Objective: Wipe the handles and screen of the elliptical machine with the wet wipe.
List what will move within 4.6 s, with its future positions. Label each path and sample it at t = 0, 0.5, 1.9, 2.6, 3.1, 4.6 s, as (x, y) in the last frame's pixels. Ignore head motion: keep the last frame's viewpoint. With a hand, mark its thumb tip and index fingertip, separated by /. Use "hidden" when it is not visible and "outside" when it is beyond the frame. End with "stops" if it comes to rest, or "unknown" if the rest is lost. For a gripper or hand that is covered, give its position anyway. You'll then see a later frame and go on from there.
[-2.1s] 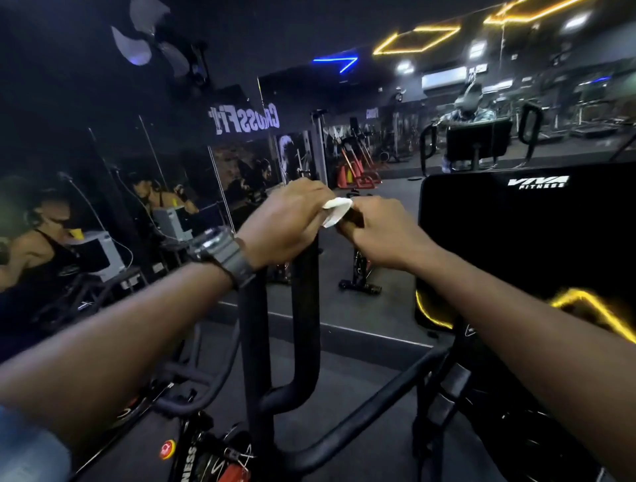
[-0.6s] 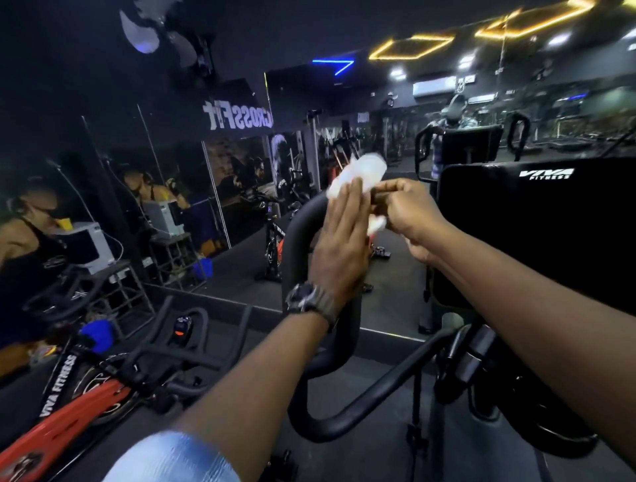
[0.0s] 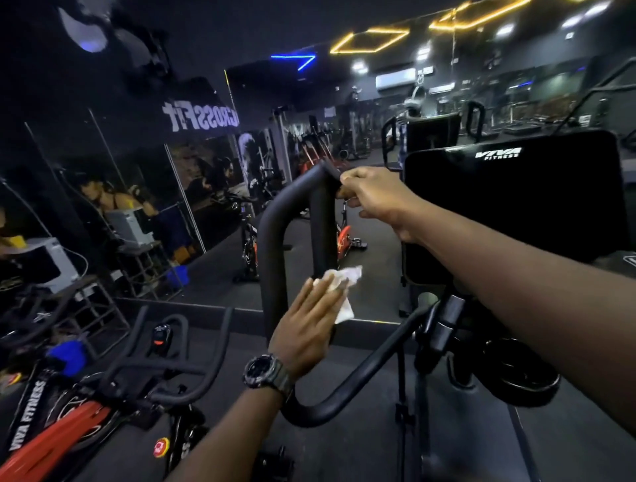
white wet wipe: (343, 286) (310, 283) (284, 348) (262, 195) (270, 194) (296, 337)
left hand: (322, 312)/(342, 285) (315, 282)/(323, 280) (283, 368)/(275, 340) (258, 206)/(276, 214) (271, 208)/(265, 186) (286, 361)/(289, 332)
right hand: (343, 176)/(334, 185) (337, 184)/(328, 184) (317, 322)/(301, 287) (319, 323)/(301, 291) (319, 323)/(299, 294) (327, 342)/(309, 309)

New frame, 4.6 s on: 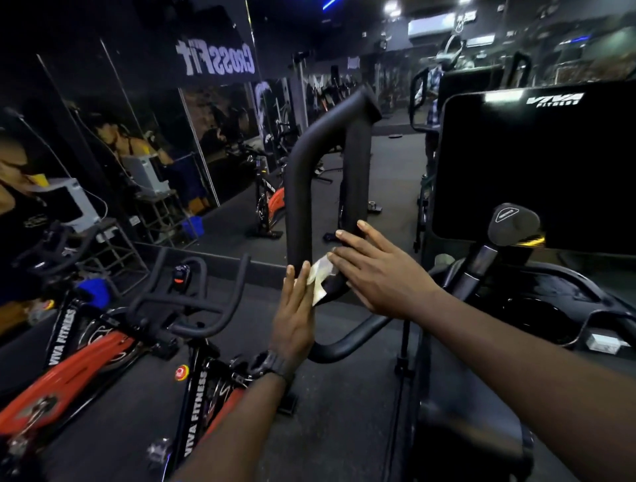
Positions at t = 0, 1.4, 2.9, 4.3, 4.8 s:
white wet wipe: (318, 277) (286, 302) (323, 329) (396, 296) (383, 304)
left hand: (307, 298)/(311, 271) (287, 304)/(300, 305) (302, 349)/(317, 331) (400, 300)/(396, 304) unknown
right hand: (351, 281)/(335, 249) (322, 326)/(310, 309) (351, 356)/(343, 354) (419, 286)/(421, 277) unknown

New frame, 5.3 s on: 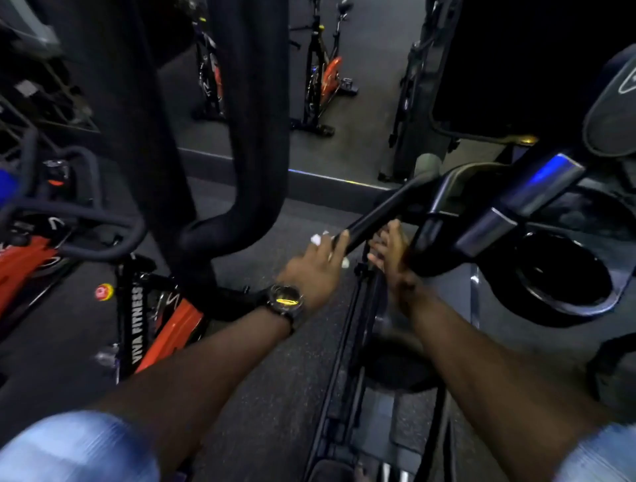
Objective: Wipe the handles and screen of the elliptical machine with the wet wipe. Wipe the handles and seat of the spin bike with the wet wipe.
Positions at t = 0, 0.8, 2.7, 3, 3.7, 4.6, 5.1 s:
white wet wipe: (320, 242) (226, 286) hidden (93, 172) (310, 293) (143, 228) outside
left hand: (333, 261)/(340, 231) (206, 311)/(186, 275) unknown
right hand: (390, 221)/(380, 221) (278, 314)/(259, 288) (220, 284)/(199, 246) (222, 278)/(206, 252) (327, 300)/(307, 270) (201, 318)/(210, 311) outside

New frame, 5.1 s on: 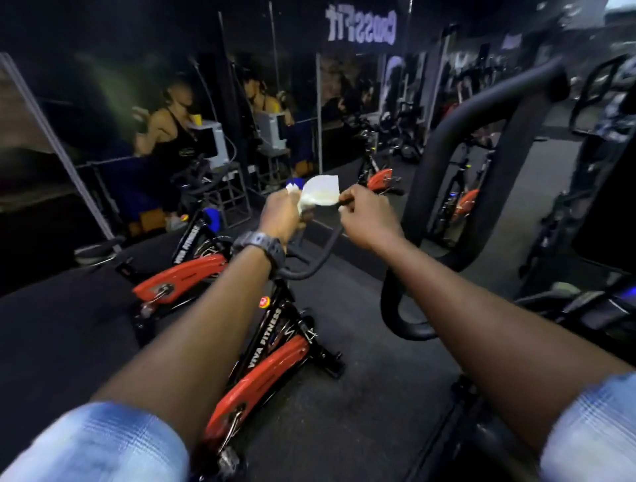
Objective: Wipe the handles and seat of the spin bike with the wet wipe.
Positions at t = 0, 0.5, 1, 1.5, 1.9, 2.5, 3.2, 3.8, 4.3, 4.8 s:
white wet wipe: (317, 192) (278, 217) (267, 249) (254, 259) (285, 270) (282, 266) (311, 274) (308, 265) (305, 258) (302, 253)
left hand: (296, 188)/(310, 199) (259, 220)/(269, 221) (254, 253)/(260, 257) (245, 254)/(251, 256) (280, 270)/(284, 265) (279, 263)/(274, 266) (305, 273)/(307, 265) (318, 260)/(325, 248) (304, 255)/(313, 252) (298, 257)/(310, 249)
right hand: (341, 208)/(337, 200) (304, 228)/(301, 224) (291, 260)/(289, 256) (286, 270)/(290, 268) (288, 274)/(293, 273) (293, 274)/(300, 273) (323, 266)/(316, 260) (322, 257)/(322, 250) (321, 253)/(325, 250) (317, 255)/(322, 250)

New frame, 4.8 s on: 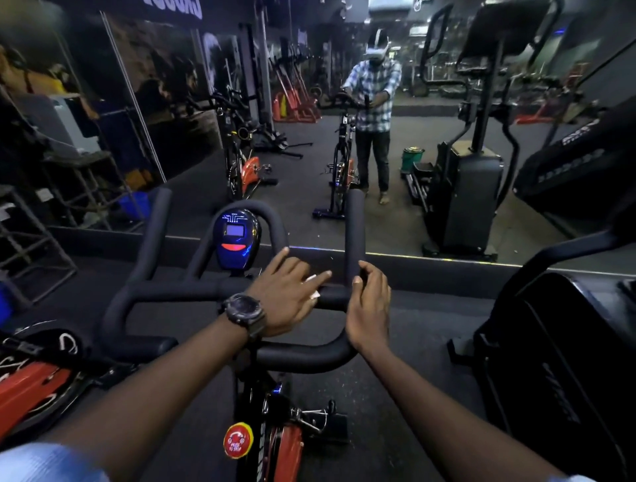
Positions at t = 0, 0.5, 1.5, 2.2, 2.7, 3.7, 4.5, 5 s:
white wet wipe: (313, 289) (357, 284) (369, 231) (368, 186) (341, 203) (294, 283) (189, 270) (217, 273)
left hand: (313, 301)/(324, 273) (358, 288)/(361, 285) (362, 227)/(358, 233) (366, 182)/(369, 192) (342, 200)/(337, 209) (292, 287)/(276, 286) (177, 269)/(171, 278) (207, 278)/(202, 282)
right hand: (359, 278)/(360, 263) (369, 284)/(370, 265) (365, 241)/(374, 224) (363, 242)/(372, 225) (365, 243)/(372, 228) (299, 280)/(295, 268) (296, 277)/(296, 271) (242, 292)/(252, 275)

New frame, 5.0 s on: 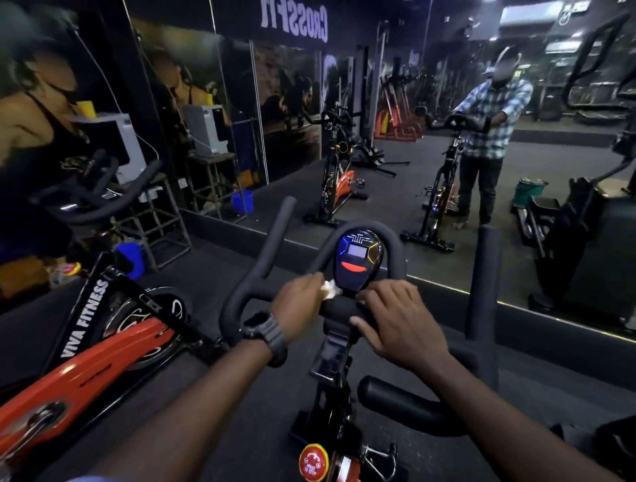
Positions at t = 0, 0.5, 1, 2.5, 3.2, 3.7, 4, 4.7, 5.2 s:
white wet wipe: (330, 289) (304, 259) (316, 255) (420, 292) (391, 311) (365, 220) (356, 216) (341, 232) (332, 262)
left hand: (321, 292)/(315, 295) (294, 259)/(289, 265) (314, 258)/(317, 252) (404, 303)/(392, 299) (389, 328)/(397, 316) (373, 237)/(372, 214) (362, 230)/(366, 210) (337, 232)/(352, 237) (335, 242)/(348, 255)
right hand: (355, 316)/(365, 300) (356, 282)/(368, 259) (384, 259)/(399, 246) (464, 256)/(457, 253) (409, 262)/(397, 254) (396, 237)/(389, 232) (408, 240)/(400, 235) (364, 250)/(374, 234) (366, 250)/(375, 235)

